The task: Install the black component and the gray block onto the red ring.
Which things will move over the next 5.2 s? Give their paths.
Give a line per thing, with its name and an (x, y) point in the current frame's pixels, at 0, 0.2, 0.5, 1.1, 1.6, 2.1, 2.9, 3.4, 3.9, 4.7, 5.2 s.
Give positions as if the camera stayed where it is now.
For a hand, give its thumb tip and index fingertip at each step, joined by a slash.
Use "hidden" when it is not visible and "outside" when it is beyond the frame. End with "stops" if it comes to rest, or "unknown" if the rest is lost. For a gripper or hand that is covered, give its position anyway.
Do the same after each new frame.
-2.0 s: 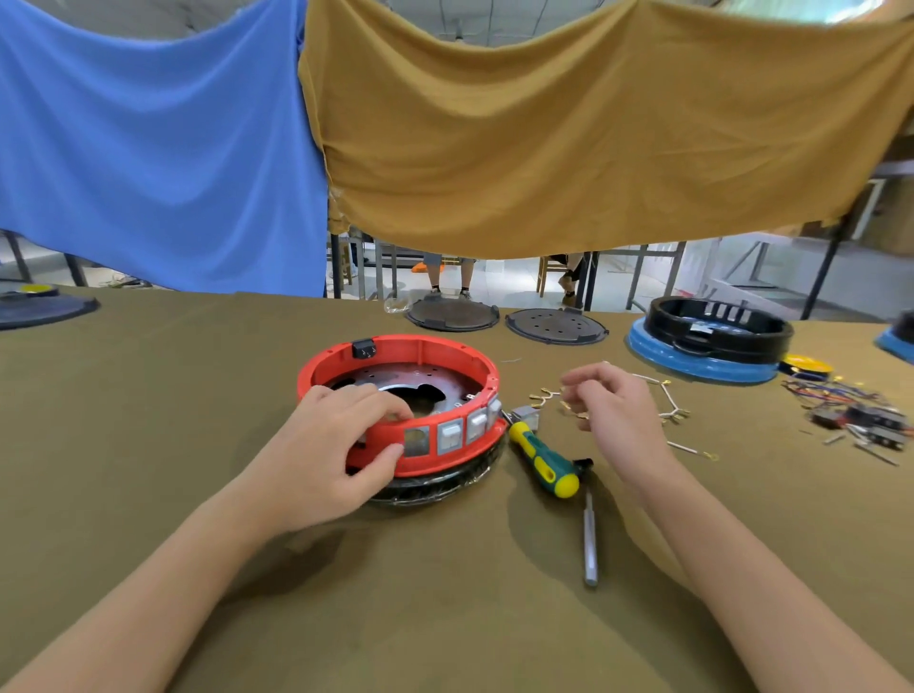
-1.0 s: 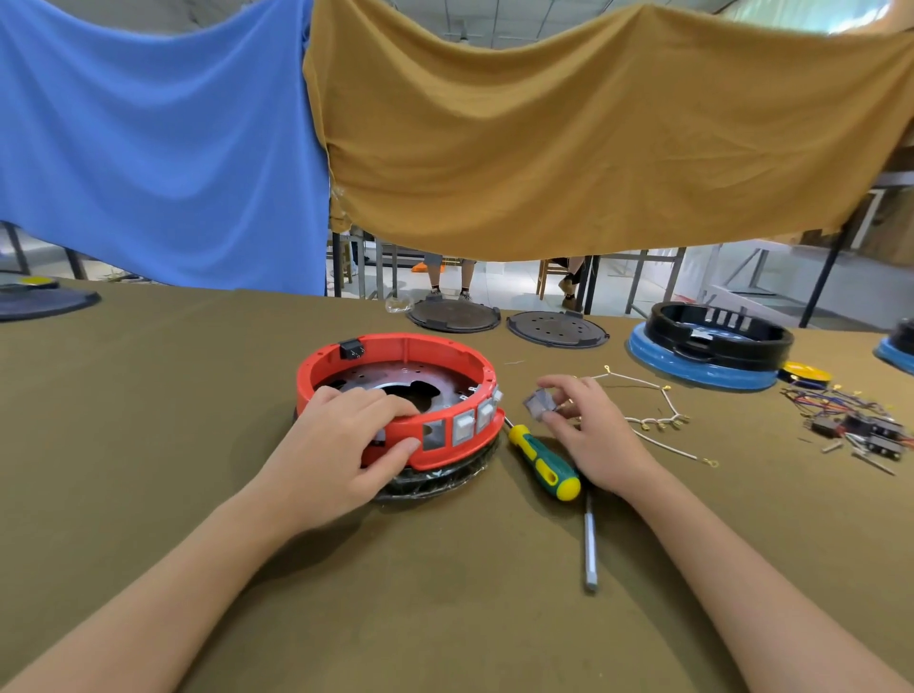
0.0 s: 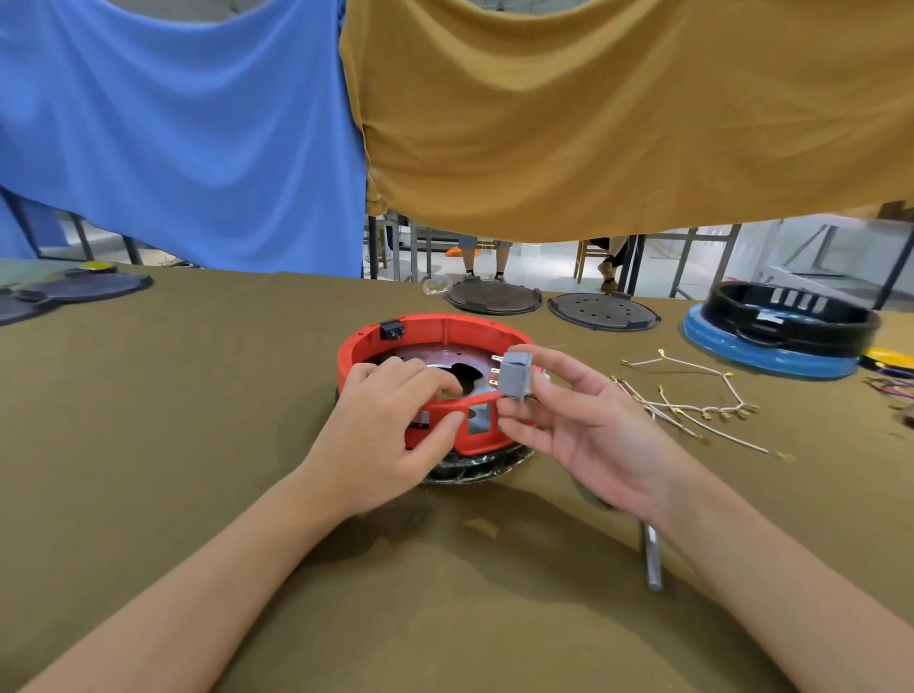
gray switch block: (514, 374) (515, 378) (514, 397) (494, 421) (509, 406) (486, 396) (492, 429) stops
left hand: (458, 412)/(458, 396) (460, 412)/(460, 396) (460, 416)/(461, 401) (459, 415)/(460, 405) (458, 416)/(463, 398) (484, 406)/(483, 366) (453, 407)/(464, 409) (483, 426)/(468, 410) (485, 424)/(467, 416) (478, 417)/(460, 422) (477, 415)/(450, 421)
right hand: (528, 385)/(505, 350) (529, 389)/(506, 359) (525, 390)/(508, 364) (496, 441)/(495, 404) (512, 413)/(505, 388) (511, 385)/(490, 388) (500, 432)/(496, 411) (506, 427)/(501, 420) (503, 423)/(505, 416) (504, 416)/(487, 392) (499, 412)/(489, 392)

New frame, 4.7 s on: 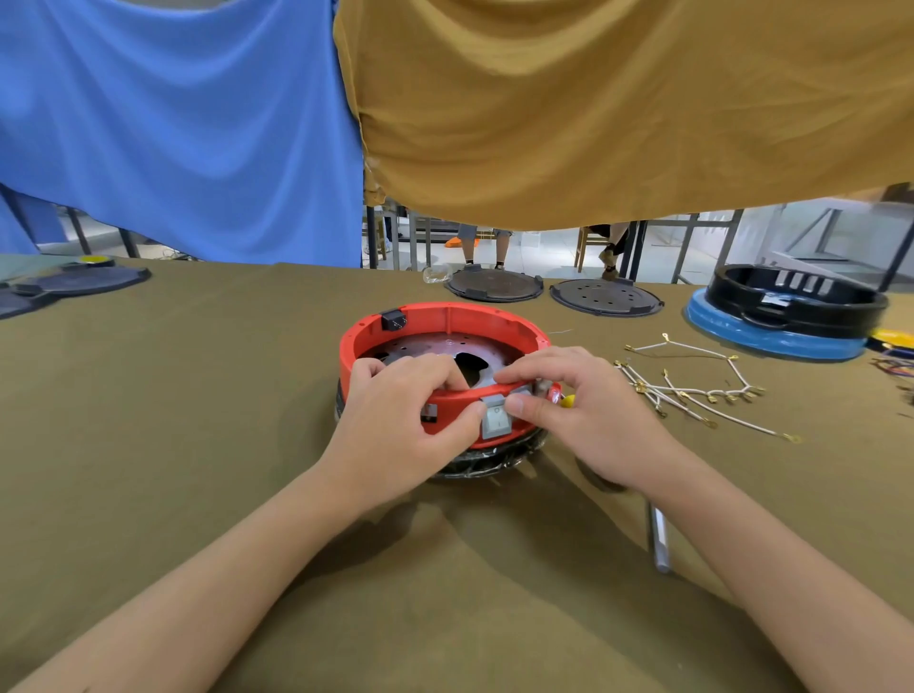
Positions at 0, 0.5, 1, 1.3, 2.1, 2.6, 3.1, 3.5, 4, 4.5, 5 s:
red ring housing: (444, 377) (446, 376) (447, 377) (447, 377) (447, 377) (449, 376) (447, 377) (450, 377) (458, 381) (458, 388) (469, 402)
gray switch block: (494, 417) (495, 418) (496, 418) (495, 418) (494, 418) (491, 412) (490, 412) (490, 412) (518, 409) (564, 398) (573, 422)
left hand: (482, 400)/(464, 407) (481, 399)/(454, 406) (482, 403)/(460, 406) (480, 407)/(457, 409) (482, 402)/(458, 408) (478, 422)/(465, 400) (478, 427)/(461, 404) (473, 420)/(465, 398) (474, 400)/(479, 382) (342, 340)/(335, 340) (374, 366)/(389, 358)
right hand: (508, 400)/(491, 377) (503, 397)/(493, 377) (505, 400)/(490, 379) (503, 402)/(493, 379) (502, 401)/(501, 384) (510, 413)/(498, 376) (500, 430)/(503, 388) (511, 415)/(501, 381) (504, 419)/(512, 379) (551, 408)/(549, 355) (562, 354)/(554, 363)

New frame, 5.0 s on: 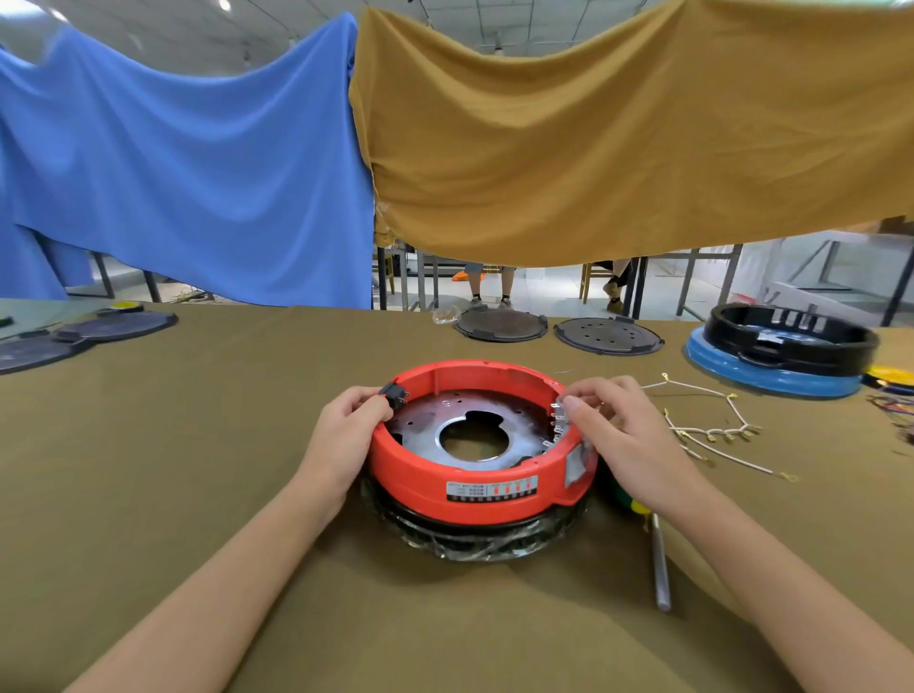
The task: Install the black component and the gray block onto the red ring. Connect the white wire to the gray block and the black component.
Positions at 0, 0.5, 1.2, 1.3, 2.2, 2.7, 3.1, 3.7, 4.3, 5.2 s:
white wire with brass terminals: (745, 426) (745, 426) (745, 426) (745, 426) (732, 386) (687, 389) (684, 399) (677, 398) (690, 375) (701, 388)
left hand: (391, 413)/(404, 403) (395, 412)/(407, 382) (400, 413)/(410, 379) (395, 413)/(407, 378) (393, 399)/(408, 375) (395, 397)/(410, 374) (396, 397)/(413, 375) (396, 395)/(410, 374) (397, 394)/(411, 374) (399, 402)/(416, 374)
right hand: (563, 400)/(556, 409) (571, 394)/(550, 407) (561, 372)/(553, 360) (561, 375)/(540, 364) (712, 396)/(700, 395) (729, 352)/(710, 355) (681, 375)/(672, 386) (686, 371)/(669, 388) (662, 376)/(652, 402) (713, 409)/(688, 400)

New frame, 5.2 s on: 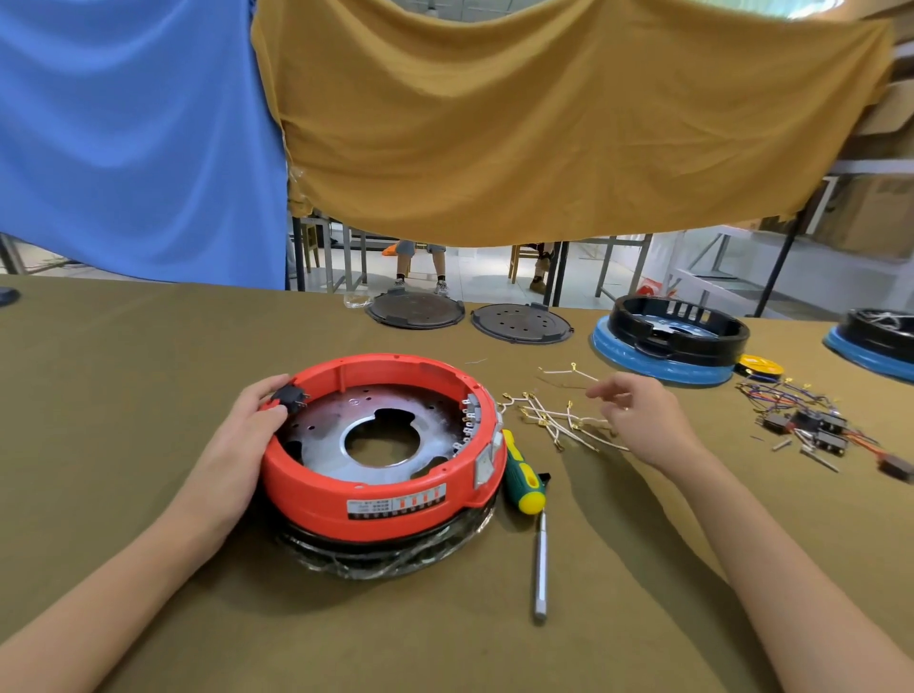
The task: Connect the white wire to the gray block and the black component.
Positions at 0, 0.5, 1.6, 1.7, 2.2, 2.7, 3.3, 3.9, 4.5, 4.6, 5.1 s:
red ring housing: (383, 450) (382, 450) (383, 474) (383, 476) (393, 500) (398, 501) (398, 501) (402, 504) (398, 465) (401, 466) (409, 510)
gray switch block: (483, 467) (485, 465) hidden hidden hidden hidden hidden hidden (446, 390) (448, 389) (426, 405)
white wire with brass terminals: (597, 383) (616, 392) (450, 360) (420, 404) (439, 367) (415, 351) (401, 346) (393, 393) (370, 352) stops
left hand: (278, 408)/(300, 375) (279, 411)/(299, 374) (280, 408)/(291, 372) (275, 424)/(305, 385) (286, 418)/(301, 412) (395, 377)/(404, 377) (362, 363)/(362, 363) (330, 401)/(369, 377) (314, 399)/(318, 389) (313, 377)/(320, 373) (349, 365)/(355, 360)
right hand: (607, 403)/(585, 395) (610, 415)/(601, 403) (477, 368)/(468, 357) (454, 401)/(443, 400) (473, 380)/(452, 377) (441, 377)/(435, 361) (440, 391)/(445, 352) (445, 400)/(433, 370) (424, 355)/(418, 341) (426, 352)/(422, 339) (423, 377)/(423, 358)

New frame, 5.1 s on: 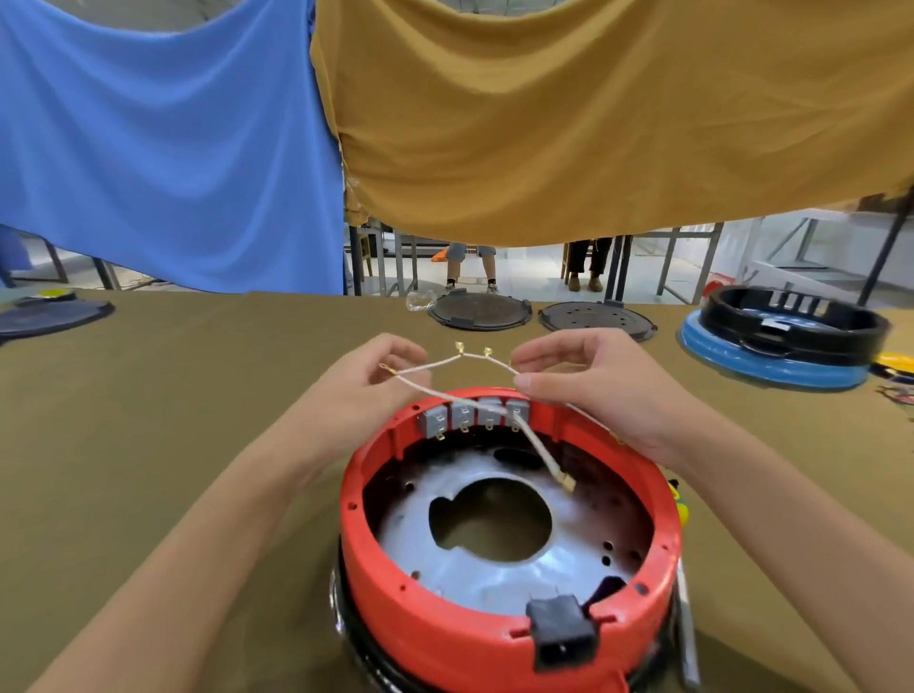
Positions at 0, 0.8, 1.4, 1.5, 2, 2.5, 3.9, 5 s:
white wire with brass terminals: (463, 354) (453, 393) (443, 431) (450, 442) (448, 429) (445, 443) (447, 453) (441, 452)
left hand: (430, 368)/(436, 363) (457, 405)/(461, 370) (458, 431)/(440, 426) (462, 437)/(441, 433) (449, 414)/(442, 420) (439, 425)/(439, 430) (446, 443)/(437, 413) (423, 434)/(427, 396)
right hand: (514, 380)/(512, 359) (514, 397)/(513, 399) (464, 430)/(471, 427) (460, 427)/(475, 428) (465, 418)/(470, 401) (452, 439)/(445, 443) (445, 448)/(442, 452) (438, 442)/(452, 445)

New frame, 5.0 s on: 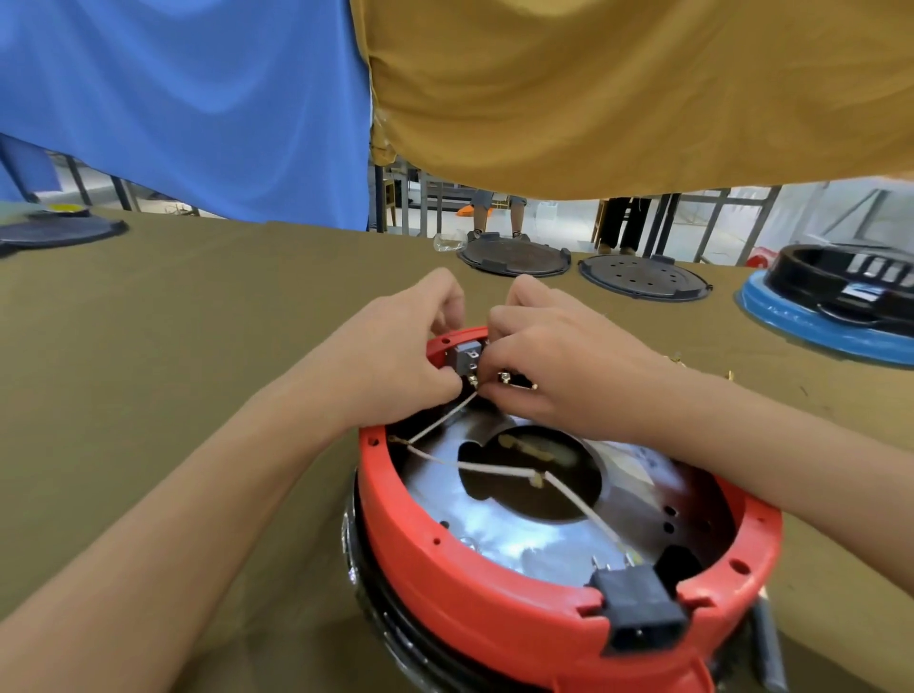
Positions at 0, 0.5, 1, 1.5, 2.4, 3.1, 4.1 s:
left hand: (455, 372)/(464, 329) (449, 365)/(470, 332) (464, 362)/(492, 335) (481, 384)/(503, 391) (486, 388)/(495, 395) (488, 389)/(496, 398) (489, 389)/(506, 393)
right hand: (471, 382)/(486, 389) (467, 382)/(474, 386) (497, 386)/(509, 383) (505, 393)/(510, 403) (507, 387)/(497, 396) (507, 381)/(506, 393) (493, 376)/(490, 328)

